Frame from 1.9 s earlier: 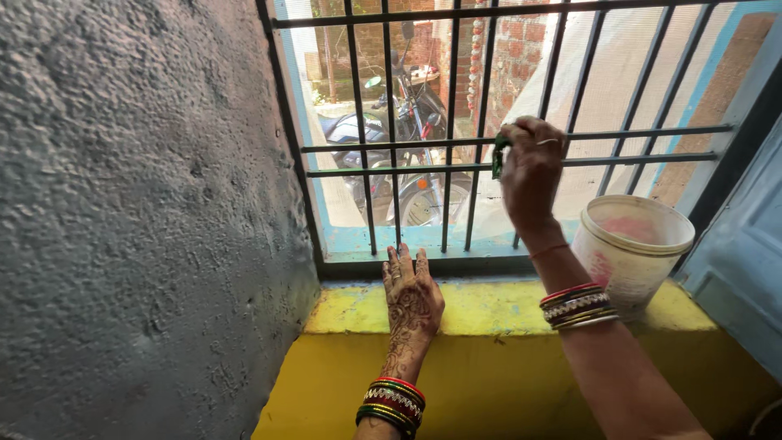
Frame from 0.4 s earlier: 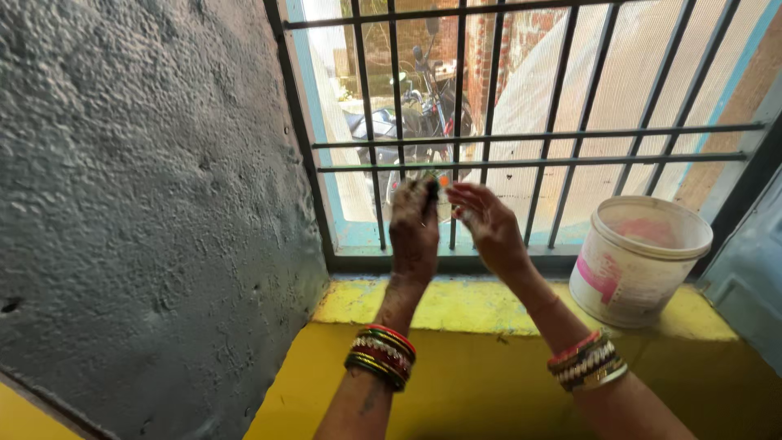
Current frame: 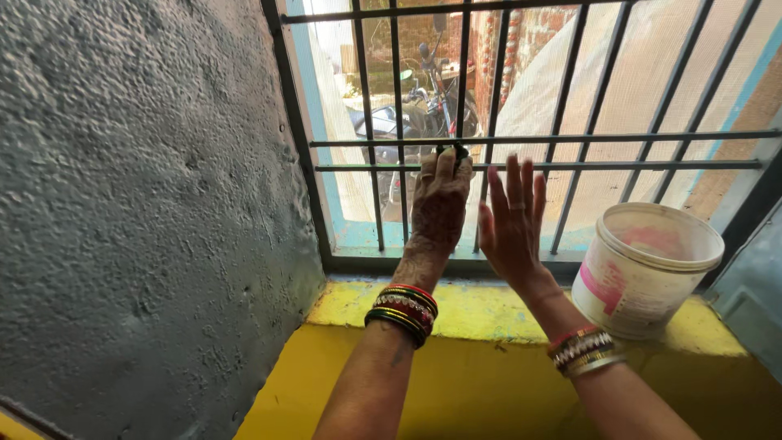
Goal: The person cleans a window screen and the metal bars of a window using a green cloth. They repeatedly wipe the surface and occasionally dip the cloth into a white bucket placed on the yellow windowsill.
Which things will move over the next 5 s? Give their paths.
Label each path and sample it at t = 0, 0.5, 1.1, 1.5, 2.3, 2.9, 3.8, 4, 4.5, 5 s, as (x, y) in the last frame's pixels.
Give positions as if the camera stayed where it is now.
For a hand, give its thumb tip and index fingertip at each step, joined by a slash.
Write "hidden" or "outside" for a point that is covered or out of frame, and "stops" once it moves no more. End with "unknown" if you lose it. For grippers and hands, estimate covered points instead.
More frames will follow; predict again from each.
green cloth: (453, 152) (434, 151) (454, 148) (399, 151) (408, 164) (461, 185) (450, 213) (447, 181) (444, 189) (451, 216)
left hand: (458, 182)/(464, 158) (438, 169)/(445, 152) (456, 174)/(463, 160) (392, 173)/(397, 151) (411, 184)/(417, 171) (471, 205)/(468, 187) (452, 213)/(449, 206) (448, 182)/(446, 172) (448, 189)/(447, 180) (461, 217)/(452, 205)
right hand: (484, 204)/(492, 169) (467, 228)/(478, 191) (468, 258)/(478, 215) (467, 255)/(473, 216) (469, 255)/(473, 218) (478, 256)/(476, 219) stops

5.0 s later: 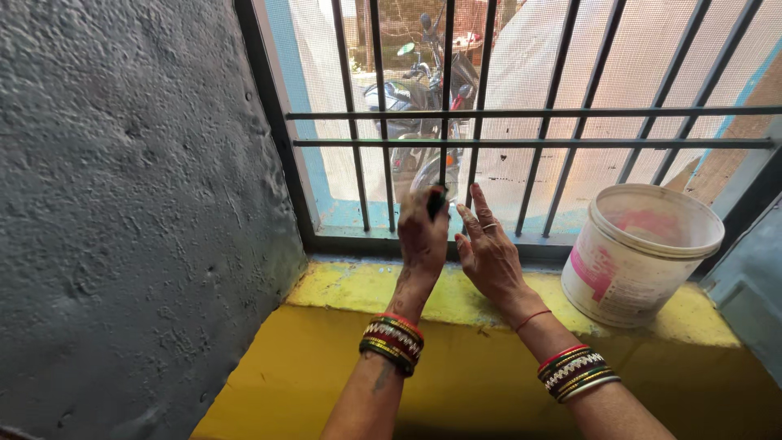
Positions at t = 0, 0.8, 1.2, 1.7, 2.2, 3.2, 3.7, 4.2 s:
green cloth: (436, 199) (449, 165) (440, 211) (443, 219) hidden hidden (372, 226) (371, 220)
left hand: (447, 201)/(438, 187) (464, 167)/(441, 157) (452, 216)/(430, 202) (446, 229)/(435, 215) (430, 230)/(433, 221) (410, 226)/(412, 230) (358, 239)/(361, 226) (365, 233)/(370, 224)
right hand: (460, 238)/(460, 204) (465, 240)/(461, 212) (463, 240)/(457, 216) (465, 238)/(463, 205) (469, 232)/(475, 198) (463, 242)/(464, 230) (427, 268)/(423, 236) (427, 269)/(421, 240)

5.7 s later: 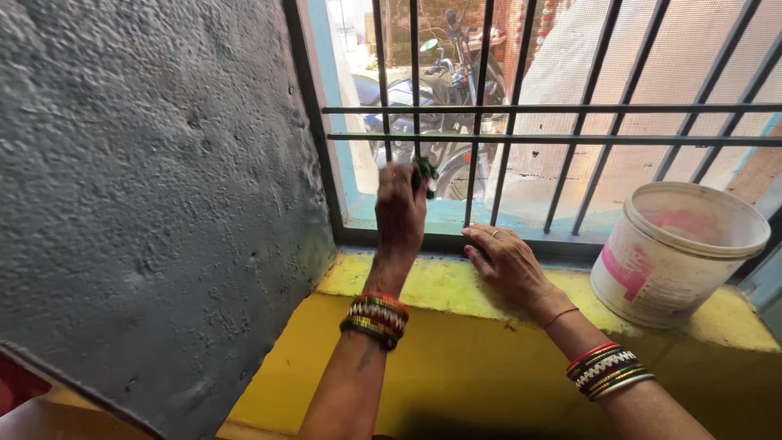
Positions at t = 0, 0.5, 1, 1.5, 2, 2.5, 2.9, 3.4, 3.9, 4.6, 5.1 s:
green cloth: (423, 174) (425, 192) (425, 178) (426, 153) (426, 171) (417, 204) (397, 150) (400, 177) (400, 199) (371, 185) (375, 146)
left hand: (426, 183)/(414, 171) (429, 195)/(416, 184) (438, 186)/(411, 178) (440, 148)/(424, 150) (437, 174)/(424, 175) (426, 207)/(411, 198) (411, 145)/(390, 151) (412, 175)/(395, 176) (408, 203)/(390, 198) (378, 193)/(364, 179) (378, 144)/(374, 141)

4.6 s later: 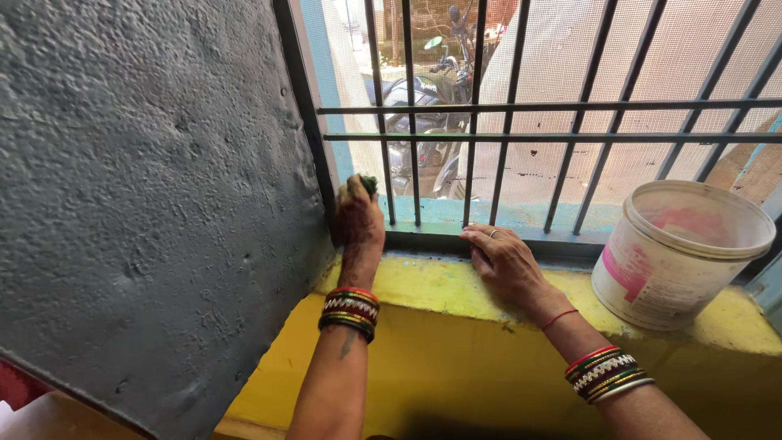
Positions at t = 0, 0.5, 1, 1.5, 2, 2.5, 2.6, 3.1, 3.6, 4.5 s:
green cloth: (368, 186) (371, 148) (385, 164) (389, 214) (360, 208) (391, 215) hidden hidden hidden (370, 228)
left hand: (375, 194)/(361, 180) (373, 146)/(370, 142) (374, 164)/(377, 160) (374, 221)/(379, 213) (362, 217)/(361, 219) (398, 230)/(400, 222) (367, 220)/(371, 223) (357, 204)/(358, 201) (362, 217)/(356, 211) (391, 228)/(393, 231)

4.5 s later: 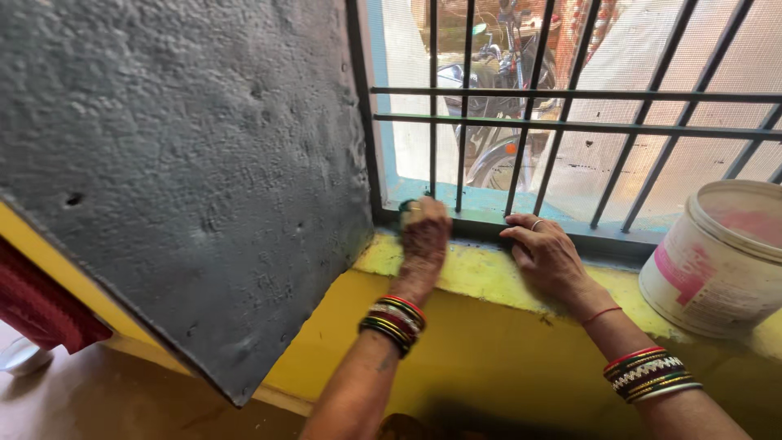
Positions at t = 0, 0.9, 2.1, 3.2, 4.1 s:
green cloth: (408, 209) hidden hidden (471, 224) (450, 212)
left hand: (430, 211)/(431, 213) (497, 219)/(498, 220) (475, 209)/(469, 207) (458, 216)/(455, 215) (412, 219)/(408, 191)
right hand: (516, 246)/(504, 235) (518, 244)/(505, 234) (520, 244)/(513, 230) (525, 245)/(517, 230) (462, 221)/(449, 208)

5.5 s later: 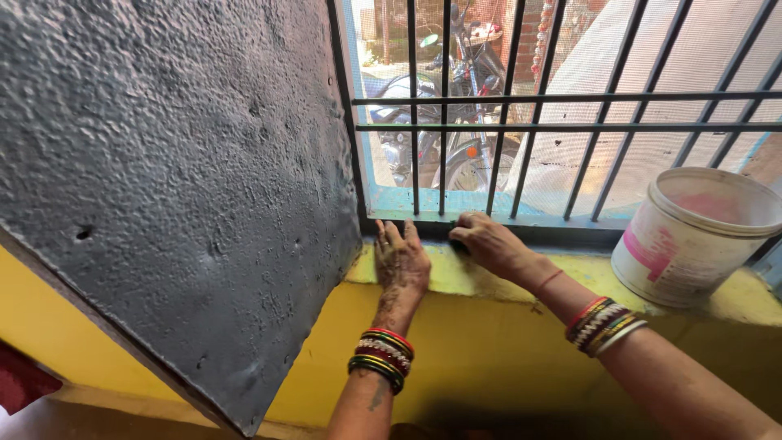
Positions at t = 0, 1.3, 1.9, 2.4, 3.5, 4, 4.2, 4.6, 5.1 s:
green cloth: (458, 241) (485, 221) (465, 244) (519, 249) (474, 254) (500, 249) (479, 254) (542, 247) (704, 163)
left hand: (414, 239)/(403, 217) (462, 248)/(446, 218) (463, 247)/(444, 219) (455, 247)/(443, 217) (464, 249)/(458, 221) (469, 249)/(458, 218) (467, 249)/(456, 218) (476, 249)/(465, 218) (645, 194)/(622, 171)
right hand: (462, 241)/(453, 238) (503, 234)/(486, 226) (470, 248)/(468, 241) (534, 247)/(519, 243) (476, 256)/(469, 248) (510, 250)/(494, 246) (484, 253)/(476, 251) (550, 247)/(533, 241) (715, 161)/(696, 142)

